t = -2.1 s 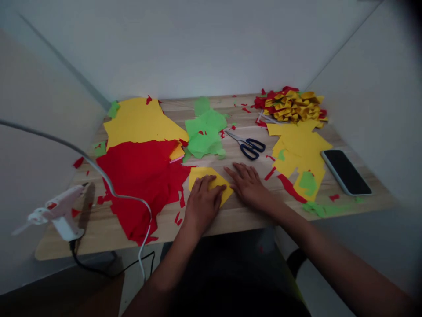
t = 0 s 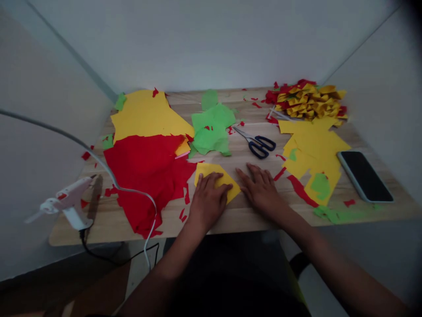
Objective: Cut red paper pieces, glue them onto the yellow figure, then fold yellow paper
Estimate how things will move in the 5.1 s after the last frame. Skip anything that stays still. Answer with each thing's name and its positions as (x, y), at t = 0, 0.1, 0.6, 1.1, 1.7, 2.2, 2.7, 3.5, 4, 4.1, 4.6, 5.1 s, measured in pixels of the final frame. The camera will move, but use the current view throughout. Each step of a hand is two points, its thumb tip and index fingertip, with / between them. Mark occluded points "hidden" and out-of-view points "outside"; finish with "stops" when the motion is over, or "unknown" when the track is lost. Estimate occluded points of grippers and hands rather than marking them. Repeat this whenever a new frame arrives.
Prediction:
small folded yellow paper: (216, 181) (215, 184) (216, 183) (215, 184) (216, 191) (226, 197) (230, 175) (247, 195) (237, 194) (235, 194) (231, 189) (230, 190)
left hand: (225, 194)/(232, 189) (225, 194)/(232, 188) (223, 194)/(231, 190) (206, 207)/(217, 202) (222, 228)/(225, 213) (198, 214)/(194, 208) (232, 190)/(229, 184) (245, 201)/(239, 209) (227, 198)/(225, 184) (223, 196)/(224, 189) (241, 224)/(239, 198) (229, 222)/(227, 197)
right hand: (241, 185)/(235, 169) (236, 181)/(230, 165) (236, 182)/(228, 168) (222, 217)/(214, 201) (238, 213)/(235, 189) (249, 202)/(248, 203) (250, 189)/(241, 195) (246, 191)/(242, 199) (250, 178)/(253, 196) (249, 181)/(252, 194) (244, 199)/(242, 185) (240, 211)/(242, 186)

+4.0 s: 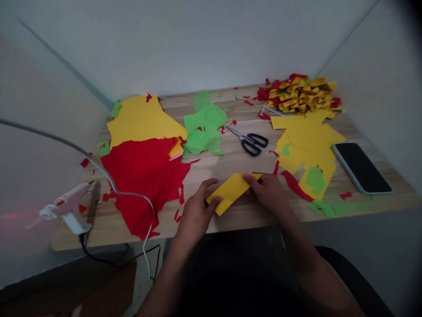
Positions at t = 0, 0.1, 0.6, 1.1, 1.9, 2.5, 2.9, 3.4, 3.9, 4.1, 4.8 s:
small folded yellow paper: (230, 191) (230, 190) (225, 186) (225, 187) (227, 186) (227, 186) (227, 186) (225, 186) (224, 190) (225, 204) (235, 200)
left hand: (219, 195)/(218, 181) (216, 194)/(218, 187) (235, 220)/(233, 195) (224, 218)/(221, 194) (224, 220)/(219, 203) unknown
right hand: (242, 173)/(247, 191) (242, 177)/(247, 190) (236, 195)/(234, 181) (234, 207)/(236, 183) (203, 196)/(202, 197) (272, 147)/(271, 152) unknown

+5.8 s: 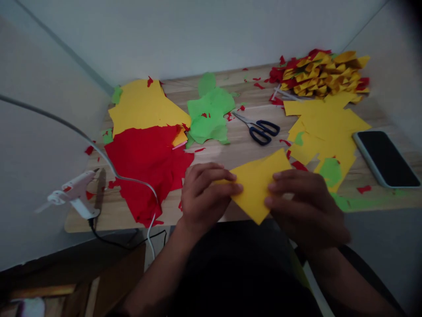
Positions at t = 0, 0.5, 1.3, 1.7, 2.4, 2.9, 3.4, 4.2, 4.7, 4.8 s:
small folded yellow paper: (256, 183) (242, 186) stops
left hand: (232, 187)/(238, 188) (229, 210)/(230, 208) (229, 212)/(232, 203) (228, 200)/(224, 201) (229, 205)/(228, 201) (228, 211)/(230, 211) (228, 203)/(224, 206) (244, 236)/(242, 212) (237, 228)/(244, 209) (236, 229)/(244, 209)
right hand: (263, 196)/(258, 196) (242, 212)/(239, 209) (244, 210)/(242, 207) (243, 195)/(248, 200) (245, 204)/(240, 205) (245, 211)/(243, 211) (242, 198)/(247, 203) (244, 198)/(246, 195) (257, 221)/(249, 207) (262, 220)/(253, 209)

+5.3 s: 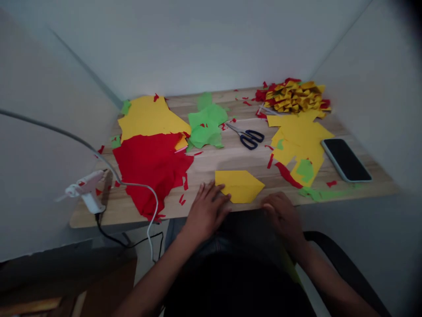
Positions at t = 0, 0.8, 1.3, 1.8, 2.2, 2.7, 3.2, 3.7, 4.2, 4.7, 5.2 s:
small folded yellow paper: (238, 187) (231, 186) (228, 184) (229, 185) stops
left hand: (229, 210)/(231, 197) (216, 181)/(220, 168) (219, 180)/(219, 170) (212, 180)/(223, 171) (213, 179)/(222, 167) (215, 179)/(224, 168) (216, 178)/(221, 168) (216, 178)/(221, 163) (215, 179)/(223, 170) (214, 182)/(226, 171) (217, 185)/(229, 176)
right hand: (262, 204)/(261, 209) (228, 179)/(228, 170) (229, 178)/(229, 168) (229, 173)/(233, 160) (232, 169)/(229, 172) (231, 179)/(224, 177) (232, 173)/(229, 169) (230, 174)/(224, 174) (231, 176)/(225, 176) (232, 179)/(225, 176) (235, 175)/(228, 175)

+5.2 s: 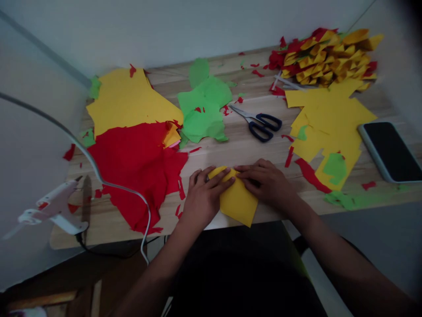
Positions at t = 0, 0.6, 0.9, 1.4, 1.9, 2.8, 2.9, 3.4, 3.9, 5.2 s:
small folded yellow paper: (236, 195) (235, 195) (236, 194) (244, 181) (241, 177) (243, 177) (242, 177) (247, 183) (246, 188) (235, 198)
left hand: (220, 190)/(235, 179) (218, 190)/(234, 179) (218, 190)/(234, 180) (227, 200)/(234, 188) (229, 202)/(231, 200) (232, 199)/(231, 198) (232, 200)/(232, 196) (233, 216)/(236, 205) (239, 181)/(233, 178) (227, 180)/(231, 174)
right hand: (243, 178)/(234, 178) (244, 183)/(237, 171) (255, 185)/(248, 174) (245, 217)/(236, 206) (240, 194)/(244, 190) (243, 217)/(235, 199) (249, 219)/(243, 200) (246, 222)/(238, 208) (257, 194)/(257, 196) (239, 212)/(234, 187)

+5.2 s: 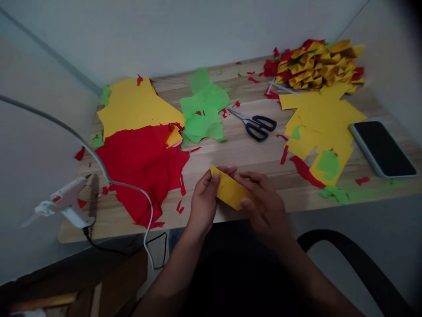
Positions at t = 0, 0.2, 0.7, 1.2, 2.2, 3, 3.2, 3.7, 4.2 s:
small folded yellow paper: (232, 190) (237, 193) (239, 195) (238, 203) (232, 186) (231, 187) (231, 190) (233, 189) (235, 189)
left hand: (224, 173)/(228, 169) (227, 174)/(237, 170) (235, 186)/(230, 178) (231, 184)/(238, 188) (216, 195)/(220, 187) (223, 192)/(222, 192) (224, 193)/(222, 192) (224, 187)/(221, 188) (224, 187)/(225, 185)
right hand: (236, 202)/(230, 179) (237, 191)/(233, 183) (244, 186)/(235, 183) (235, 190)/(241, 194) (234, 200)/(225, 197) (233, 195)/(229, 194) (233, 188)/(235, 192) (232, 181)/(238, 186) (239, 181)/(243, 186)

